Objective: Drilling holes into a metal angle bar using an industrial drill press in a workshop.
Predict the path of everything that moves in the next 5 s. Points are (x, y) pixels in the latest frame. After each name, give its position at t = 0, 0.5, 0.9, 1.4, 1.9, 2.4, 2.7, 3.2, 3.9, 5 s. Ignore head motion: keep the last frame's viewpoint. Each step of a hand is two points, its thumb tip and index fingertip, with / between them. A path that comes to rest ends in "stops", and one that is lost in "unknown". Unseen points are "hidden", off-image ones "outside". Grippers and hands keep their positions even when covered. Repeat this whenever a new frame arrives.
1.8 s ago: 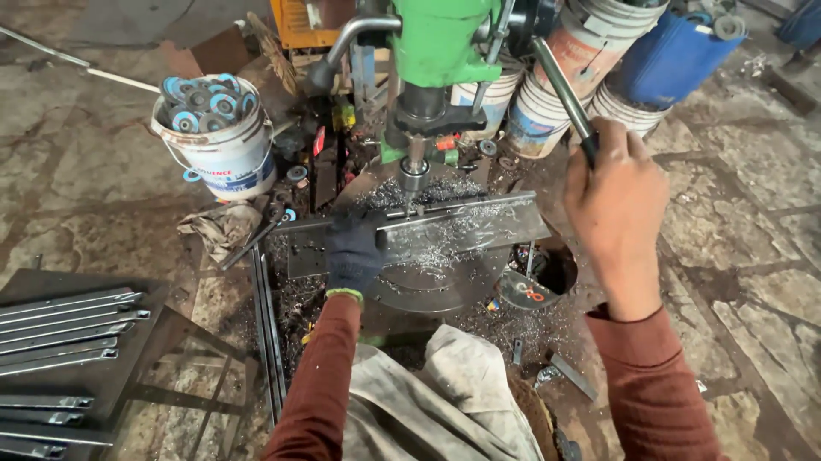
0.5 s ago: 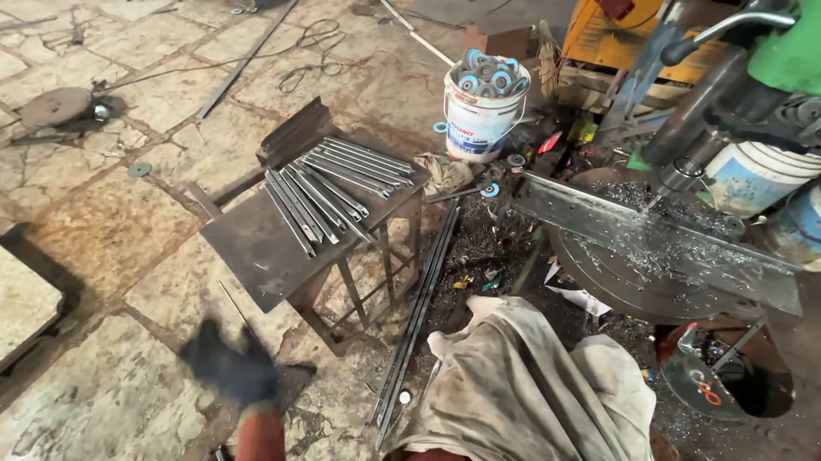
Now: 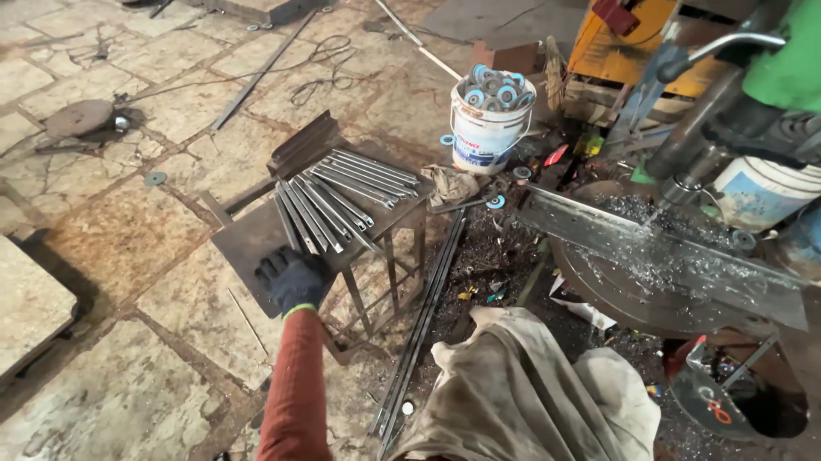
short steel bar: (287, 227) (248, 280) (408, 244) (556, 219) (550, 214) (556, 213) (558, 213) (561, 215) (593, 232) (596, 230)
left hand: (313, 259)/(283, 248) (237, 314)/(234, 327) (371, 276)/(374, 257) (533, 212)/(534, 208) (540, 211)/(540, 205) (545, 211)/(544, 204) (550, 208)/(546, 207) (555, 221)/(553, 215) (580, 232)/(580, 230) (584, 231)/(585, 224)

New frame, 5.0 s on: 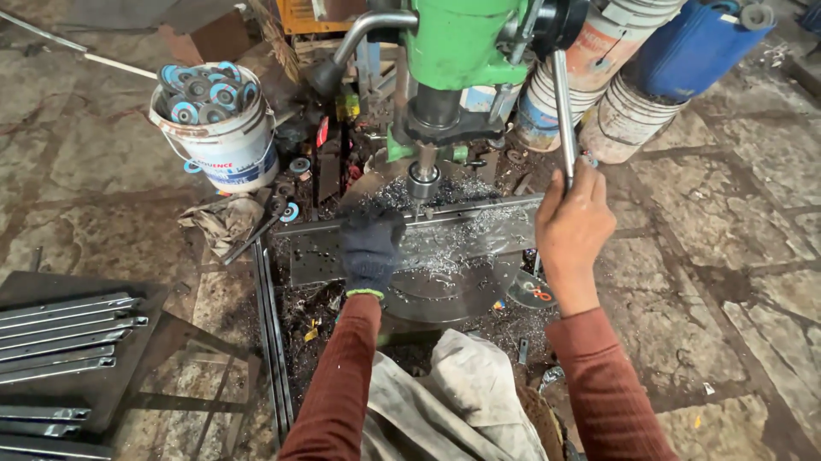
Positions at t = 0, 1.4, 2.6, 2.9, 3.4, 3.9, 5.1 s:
drill press feed lever: (564, 113) (597, 102) (606, 103) (590, 107) (599, 103) (606, 98) (605, 99)
short steel bar: (410, 223) (370, 233) (403, 227) (403, 224) (402, 227) (373, 255) (342, 256)
left hand: (400, 231)/(398, 222) (361, 243)/(356, 232) (399, 236)/(397, 222) (398, 235)/(398, 226) (398, 238)/(394, 222) (351, 259)/(348, 246) (354, 255)/(359, 243)
right hand: (560, 173)/(577, 160) (608, 160)/(625, 145) (622, 160)/(638, 148) (591, 174)/(615, 153) (611, 163)/(631, 144) (617, 153)/(644, 135) (616, 155)/(640, 146)

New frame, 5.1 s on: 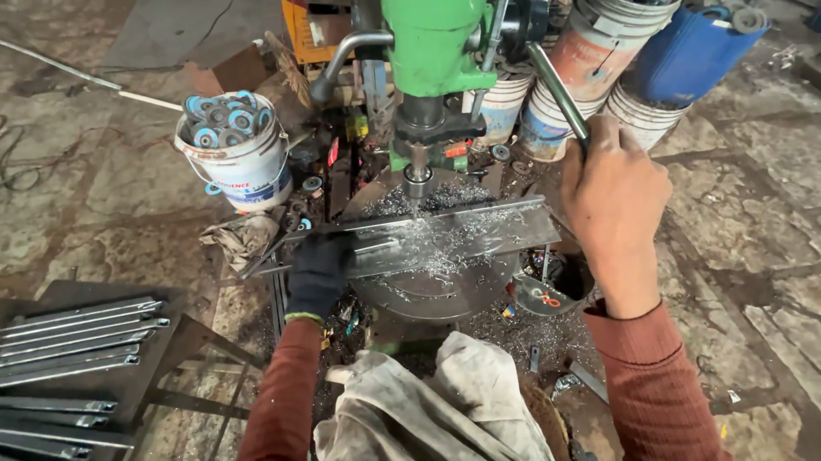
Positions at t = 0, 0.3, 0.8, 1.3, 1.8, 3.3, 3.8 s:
drill press feed lever: (558, 93) (555, 94) (545, 109) (532, 116) (567, 95) (564, 96) (559, 102)
short steel bar: (340, 254) (390, 231) (387, 230) (389, 228) (382, 250) (385, 235) (394, 230)
left hand: (351, 252)/(355, 242) (386, 234)/(388, 221) (386, 236)/(390, 228) (392, 234)/(394, 223) (388, 250)/(379, 237) (391, 243)/(391, 234) (394, 240)/(393, 233)
right hand: (572, 144)/(593, 134) (570, 147)/(589, 132) (548, 169)/(566, 150) (529, 175)/(551, 152) (585, 145)/(602, 124) (582, 148)/(599, 127) (576, 160)/(590, 138)

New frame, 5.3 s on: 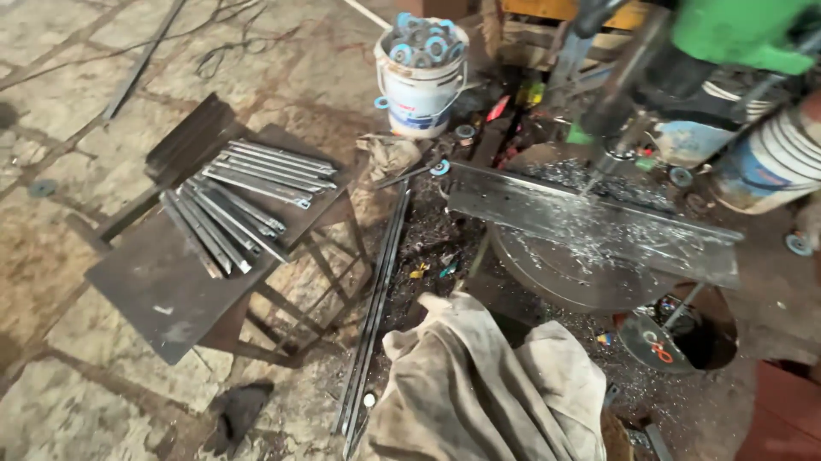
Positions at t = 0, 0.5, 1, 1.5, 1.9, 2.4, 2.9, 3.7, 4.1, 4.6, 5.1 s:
short steel bar: (190, 236) (191, 229) (164, 253) (443, 219) (510, 206) (524, 201) (530, 195) stops

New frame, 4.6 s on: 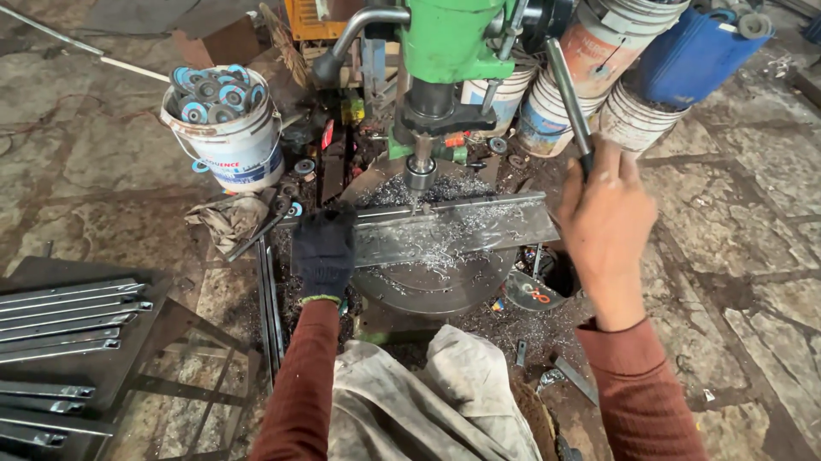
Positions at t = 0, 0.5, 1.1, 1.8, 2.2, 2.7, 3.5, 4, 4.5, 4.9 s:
drill press feed lever: (570, 100) (571, 93) (586, 88) (579, 89) (566, 96) (568, 95) (587, 87) (583, 93) (566, 102) (549, 114)
short steel bar: (362, 218) (360, 218) (357, 218) (401, 217) (398, 216) (396, 216) (353, 235) (361, 219) stops
left hand: (351, 228)/(351, 214) (350, 227)/(350, 215) (342, 244)/(342, 235) (388, 221)/(390, 209) (388, 221)/(389, 211) (390, 229)/(388, 220) (337, 238)/(328, 238) (346, 220)/(348, 213) (344, 220)/(339, 213) (344, 216)/(337, 218)
right hand: (575, 162)/(596, 137) (582, 152)/(600, 132) (599, 144)/(616, 134) (592, 145)/(612, 134) (572, 163)/(594, 140) (579, 156)/(599, 135) (601, 143)/(621, 127) (597, 150)/(613, 135) (571, 167)/(591, 146) (543, 173)/(563, 152)

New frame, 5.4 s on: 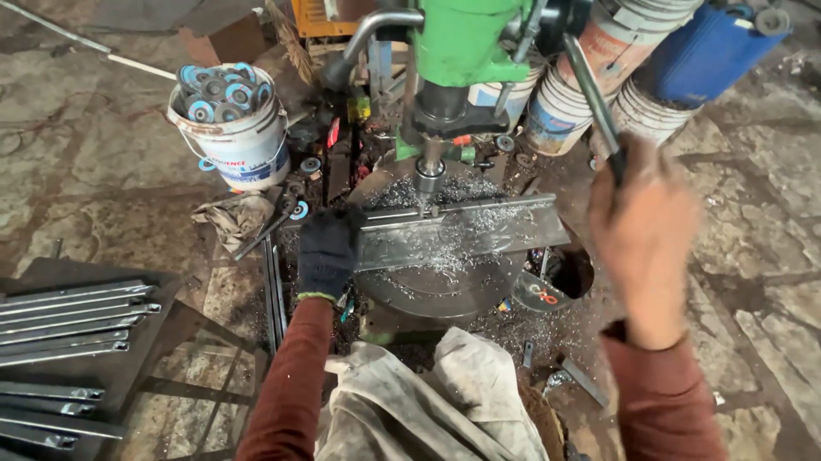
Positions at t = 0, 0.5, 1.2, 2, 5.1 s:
drill press feed lever: (591, 97) (601, 92) (572, 110) (604, 97) hidden
short steel bar: (369, 220) (415, 219) (414, 218) (413, 231) (325, 394)
left hand: (358, 221)/(356, 220) (399, 229)/(400, 214) (402, 227)/(403, 225) (401, 239)/(394, 225) (311, 421)/(311, 430)
right hand: (605, 166)/(624, 142) (614, 155)/(630, 130) (572, 175)/(596, 149) (622, 162)/(638, 131) unknown

